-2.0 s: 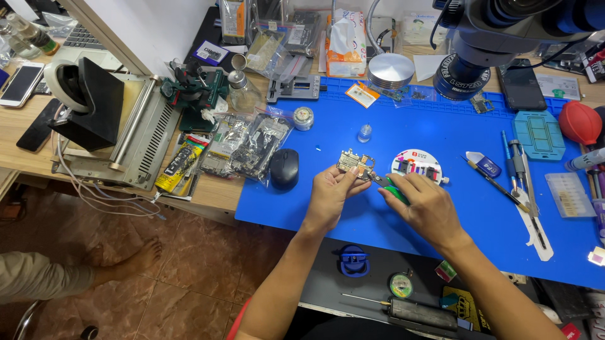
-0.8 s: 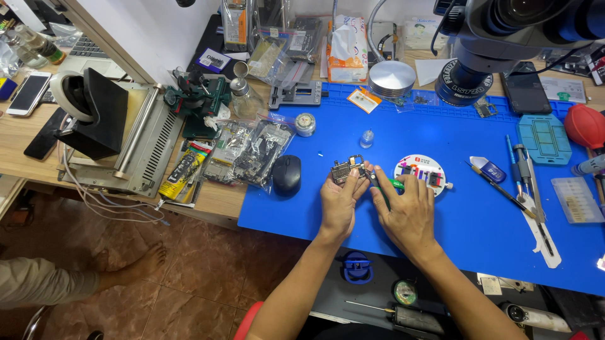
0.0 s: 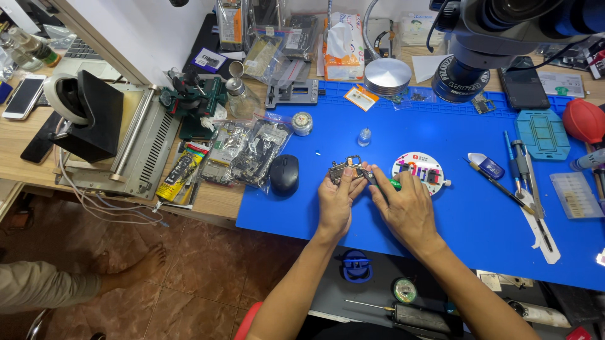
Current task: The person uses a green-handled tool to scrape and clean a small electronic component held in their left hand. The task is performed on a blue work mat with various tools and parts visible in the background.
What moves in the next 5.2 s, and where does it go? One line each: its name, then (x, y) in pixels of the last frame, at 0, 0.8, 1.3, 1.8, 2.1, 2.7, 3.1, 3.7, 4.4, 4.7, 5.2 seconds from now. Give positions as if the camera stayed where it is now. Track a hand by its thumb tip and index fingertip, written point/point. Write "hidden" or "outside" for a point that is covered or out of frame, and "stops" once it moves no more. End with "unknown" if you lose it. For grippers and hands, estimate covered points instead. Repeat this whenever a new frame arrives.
small phone logic board: (347, 171) (347, 171) (345, 172) (341, 170) (341, 168) (355, 175) (355, 175) (355, 177) stops
left hand: (349, 165)/(350, 164) (350, 167)/(351, 166) (348, 166)/(348, 164) (344, 165)/(346, 163) (347, 167)/(344, 168) (361, 172)/(357, 165) (366, 173)/(363, 165) (362, 176)/(359, 165) (362, 175)/(359, 167) (358, 173)/(359, 168) (354, 174)/(355, 170)

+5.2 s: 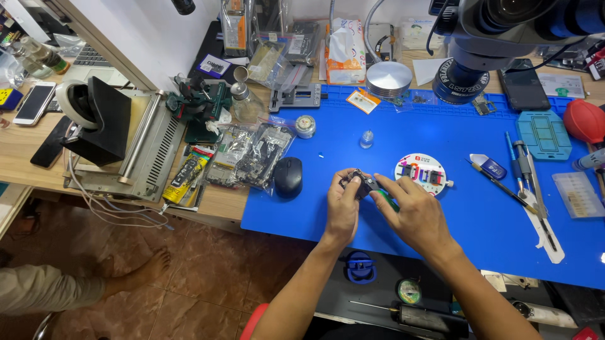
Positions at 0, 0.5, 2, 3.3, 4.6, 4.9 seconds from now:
green-handled cutting pliers: (386, 195) (391, 196) (398, 190) (400, 198) (389, 198) (389, 198)
left hand: (357, 176)/(359, 171) (356, 174)/(358, 171) (360, 177)/(360, 171) (370, 183)/(369, 172) (370, 184)/(371, 165) (370, 184)/(371, 165)
right hand: (374, 195)/(376, 178) (378, 194)/(384, 173) (385, 193)/(393, 176) (391, 200)/(392, 178) (378, 199)/(384, 182) (379, 200)/(385, 183)

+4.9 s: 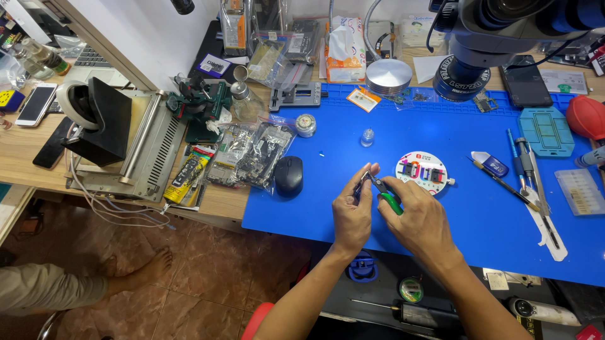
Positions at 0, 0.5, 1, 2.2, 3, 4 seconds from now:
left hand: (370, 182)/(371, 163) (369, 182)/(372, 166) (370, 178)/(374, 165) (373, 188)/(377, 178) (374, 184)/(377, 173) (369, 180)/(372, 171)
right hand: (379, 199)/(385, 182) (379, 199)/(384, 183) (379, 198)/(385, 181) (392, 206)/(383, 187) (387, 201)/(389, 183) (383, 196)/(387, 178)

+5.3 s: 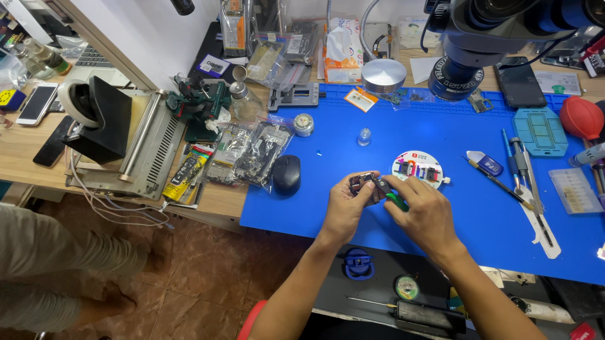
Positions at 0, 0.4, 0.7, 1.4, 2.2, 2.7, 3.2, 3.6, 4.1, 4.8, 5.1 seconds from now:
green-handled cutting pliers: (393, 195) (395, 196) (399, 196) (400, 193) (397, 191) (399, 191) (404, 195) (419, 194) (412, 195) stops
left hand: (373, 184)/(377, 172) (373, 183)/(376, 172) (378, 185)/(382, 174) (378, 183)/(382, 173) (375, 181)/(381, 171) (375, 181)/(380, 173) (377, 182)/(377, 169) (380, 178)/(377, 170) stops
right hand: (384, 199)/(387, 180) (385, 196)/(390, 173) (391, 198)/(392, 176) (393, 195)/(396, 177) (390, 197)/(391, 174) (394, 197)/(393, 174) (393, 198)/(396, 176) (405, 197)/(407, 174) (396, 195)/(404, 173) stops

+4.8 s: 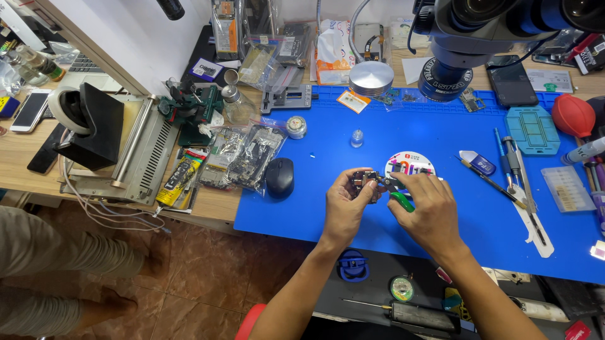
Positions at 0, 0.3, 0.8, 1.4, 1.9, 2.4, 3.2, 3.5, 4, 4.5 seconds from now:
green-handled cutting pliers: (401, 196) (400, 197) (397, 197) (395, 198) (398, 198) (413, 198) (401, 198) (400, 197) (405, 193) (436, 190)
right hand: (387, 197)/(394, 175) (387, 197)/(394, 177) (386, 200)/(392, 180) (384, 201)/(391, 185) (387, 204)/(390, 188) (396, 203)/(400, 181) (390, 200)/(398, 179) (389, 202)/(396, 183) (395, 202)/(392, 188) (428, 194)/(433, 168)

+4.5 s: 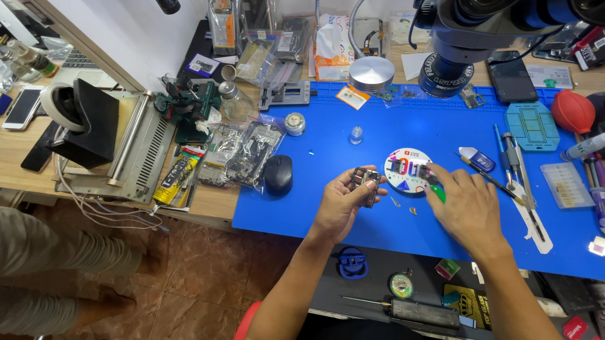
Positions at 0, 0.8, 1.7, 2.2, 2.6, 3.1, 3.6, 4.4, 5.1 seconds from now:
small phone logic board: (366, 184) (371, 184) (367, 186) (365, 186) (364, 187) (373, 188) (382, 195) (391, 170) (386, 163)
green-handled cutting pliers: (436, 187) (433, 187) (431, 190) (431, 192) (431, 191) (421, 188) (413, 184) (415, 188) (403, 193)
left hand: (373, 183)/(375, 168) (380, 183)/(379, 165) (377, 185)/(376, 174) (378, 191)/(375, 177) (377, 191)/(374, 178) (381, 186)/(383, 167) (389, 194)/(394, 174) (383, 177)/(378, 162) (367, 170)/(376, 153)
right hand: (427, 191)/(433, 165) (420, 191)/(426, 170) (420, 192)/(424, 172) (415, 191)/(425, 178) (415, 191)/(424, 177) (403, 193)/(413, 174) (396, 187)/(399, 172) (399, 189)/(406, 163) (393, 195)/(401, 174)

